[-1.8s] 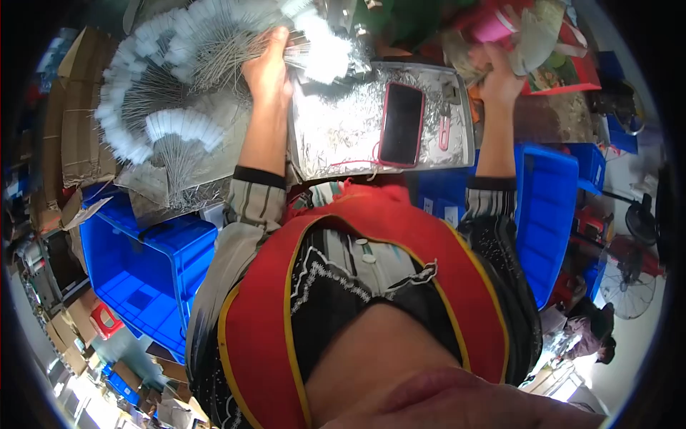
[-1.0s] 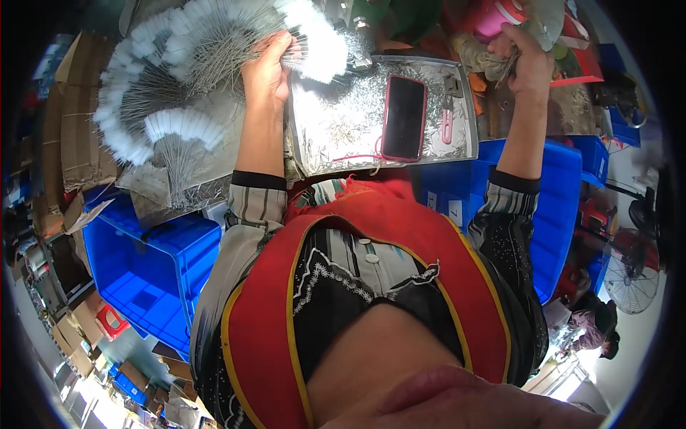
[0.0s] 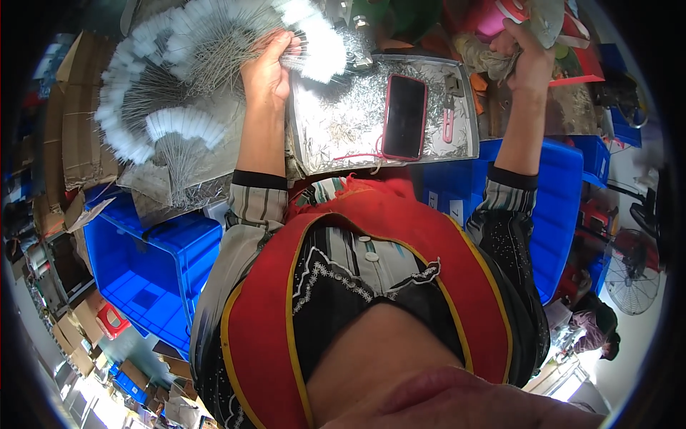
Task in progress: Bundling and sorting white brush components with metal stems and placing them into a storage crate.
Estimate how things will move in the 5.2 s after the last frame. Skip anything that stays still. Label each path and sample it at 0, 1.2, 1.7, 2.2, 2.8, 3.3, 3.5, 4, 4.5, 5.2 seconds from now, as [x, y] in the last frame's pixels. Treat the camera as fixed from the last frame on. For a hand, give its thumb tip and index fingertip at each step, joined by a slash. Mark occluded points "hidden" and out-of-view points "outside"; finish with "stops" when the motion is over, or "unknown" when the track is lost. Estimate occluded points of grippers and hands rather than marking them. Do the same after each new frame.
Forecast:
cloth-wrapped press lever: [544, 21] [544, 25] [545, 26] [541, 30] [547, 23] [544, 24] [544, 25] [537, 36] [544, 24] [544, 22]
right hand: [512, 25]/[513, 39] [509, 26]/[512, 41] [509, 27]/[514, 43] [501, 34]/[500, 45] [512, 24]/[515, 40] [508, 27]/[510, 42] [508, 27]/[511, 43] [493, 40]/[489, 45] [510, 27]/[513, 44] [508, 25]/[513, 40]

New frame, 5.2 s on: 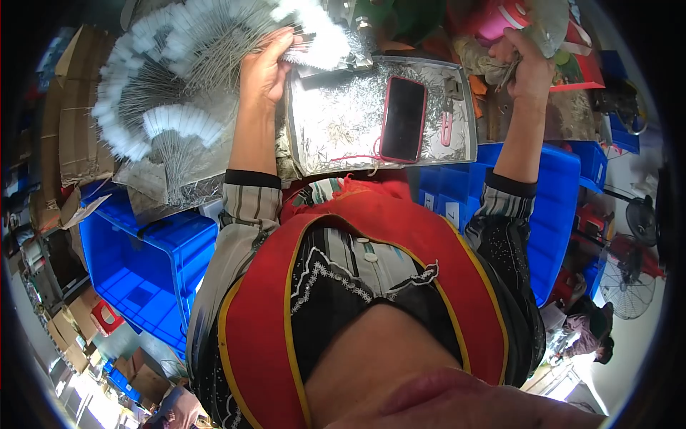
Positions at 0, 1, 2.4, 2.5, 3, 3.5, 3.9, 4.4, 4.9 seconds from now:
bunch of white wire-stem brushes: [300, 38] [286, 26] [288, 35] [296, 33] [291, 32] stops
right hand: [510, 30]/[514, 45] [511, 50]/[507, 42] [508, 30]/[510, 43] [513, 34]/[514, 48] [508, 33]/[510, 49] [515, 30]/[516, 44] [502, 40]/[500, 51] [493, 42]/[491, 48] [500, 42]/[497, 47]

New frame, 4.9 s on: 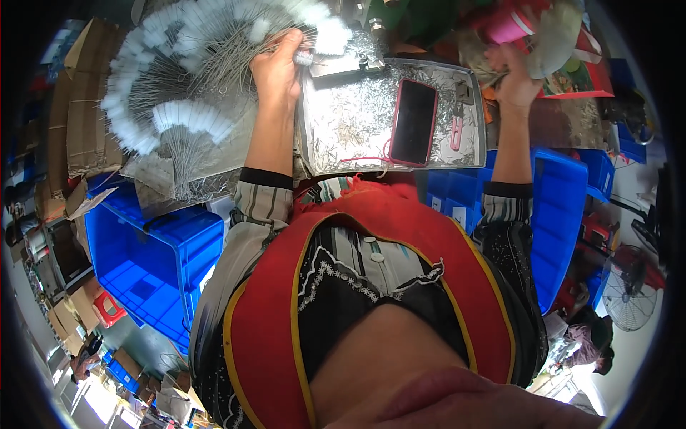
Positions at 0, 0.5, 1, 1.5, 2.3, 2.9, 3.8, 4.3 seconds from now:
right hand: [510, 48]/[506, 53] [518, 38]/[521, 53] [522, 38]/[522, 52] [522, 36]/[526, 53] [521, 34]/[525, 50] [503, 46]/[504, 56] [520, 35]/[524, 51] [522, 33]/[527, 53]

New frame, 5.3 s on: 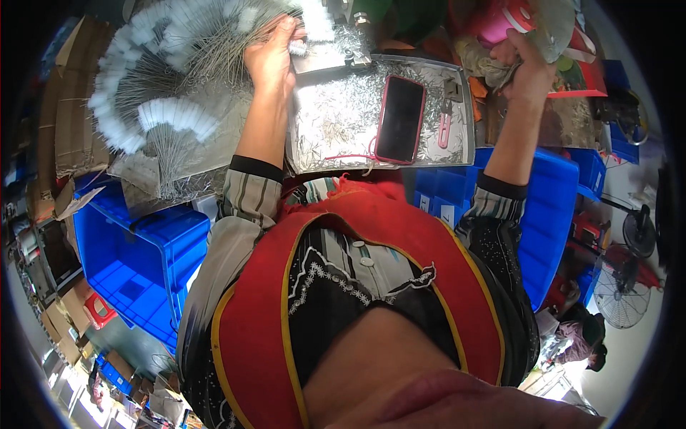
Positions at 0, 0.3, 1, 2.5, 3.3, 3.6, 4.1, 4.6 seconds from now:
bunch of white wire-stem brushes: [281, 17] [280, 17] [279, 19] [278, 15] [278, 13] [278, 15] [276, 16] [259, 27]
cloth-wrapped press lever: [552, 32] [549, 37] [548, 31] [549, 31] [548, 33] [549, 27] [548, 25] [540, 45]
left hand: [293, 21]/[291, 21] [288, 19]/[286, 18] [289, 17]/[285, 17] [305, 22]/[304, 20] [301, 17]/[303, 17] [295, 16]/[296, 16] [298, 16]/[301, 17] [277, 43]/[277, 38]
right hand: [513, 33]/[514, 46] [505, 41]/[503, 50] [507, 35]/[508, 47] [509, 33]/[511, 49] [506, 38]/[505, 52] [512, 33]/[513, 48] [512, 33]/[513, 49] [483, 50]/[490, 47]

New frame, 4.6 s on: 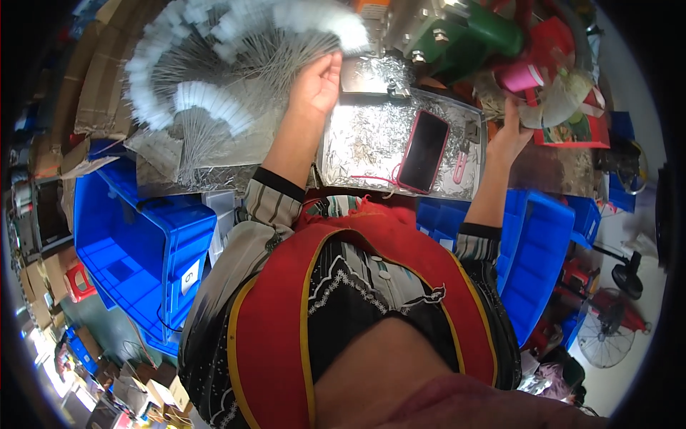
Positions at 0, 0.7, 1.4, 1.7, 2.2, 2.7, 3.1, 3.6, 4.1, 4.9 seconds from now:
bunch of white wire-stem brushes: [316, 38] [280, 33] stops
thick bunch of white wire-stem brushes: [255, 36] [255, 36] [239, 38] [231, 38] [258, 91] [288, 91] [187, 120] [208, 115] [171, 128] [132, 133]
small fan of white wire-stem brushes: [206, 120] [206, 120] [206, 120] [206, 120] [206, 120] [206, 120] [206, 120] [206, 120] [187, 125] [142, 127]
left hand: [326, 57]/[326, 53] [300, 78]/[287, 38] [254, 42]/[225, 8] [259, 58]/[234, 38] [297, 120]/[281, 96] [287, 131]/[267, 93] [193, 144]/[174, 132] [219, 146]/[186, 117] [189, 160]/[167, 137] [185, 122]/[164, 116]
right hand: [509, 100]/[514, 97] [400, 136]/[403, 135] [367, 135]/[368, 136] [333, 108]/[337, 94] [312, 137]/[305, 121] [344, 76]/[332, 39] [304, 128]/[299, 117] [284, 163]/[280, 158] [284, 160]/[281, 157] [252, 164]/[249, 158]

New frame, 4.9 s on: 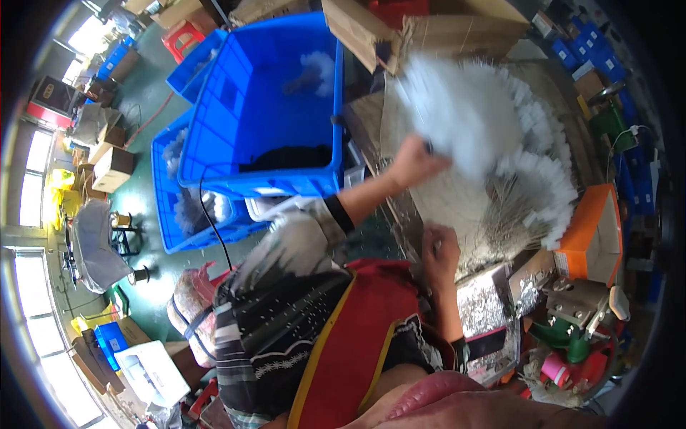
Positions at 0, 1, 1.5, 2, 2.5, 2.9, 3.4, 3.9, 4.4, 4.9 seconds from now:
thick bunch of white wire-stem brushes: [452, 120] [259, 60] [273, 70] stops
small fan of white wire-stem brushes: [452, 124] [258, 61] [273, 70] stops
left hand: [452, 158]/[452, 134] [263, 86]/[257, 85] [268, 81]/[252, 78] [302, 93]/[296, 78] [302, 89]/[287, 84] [303, 82]/[285, 79] [286, 74]/[282, 72] [347, 34]/[349, 31] [254, 81]/[252, 78] [260, 82]/[256, 81]
right hand: [430, 232]/[433, 227] [393, 212]/[403, 205] [394, 216]/[406, 208] [391, 213]/[402, 205] [392, 214]/[404, 216] [392, 215]/[403, 218] [393, 213]/[404, 206] [391, 210]/[402, 208] [394, 206]/[406, 203] [402, 206]/[410, 218]

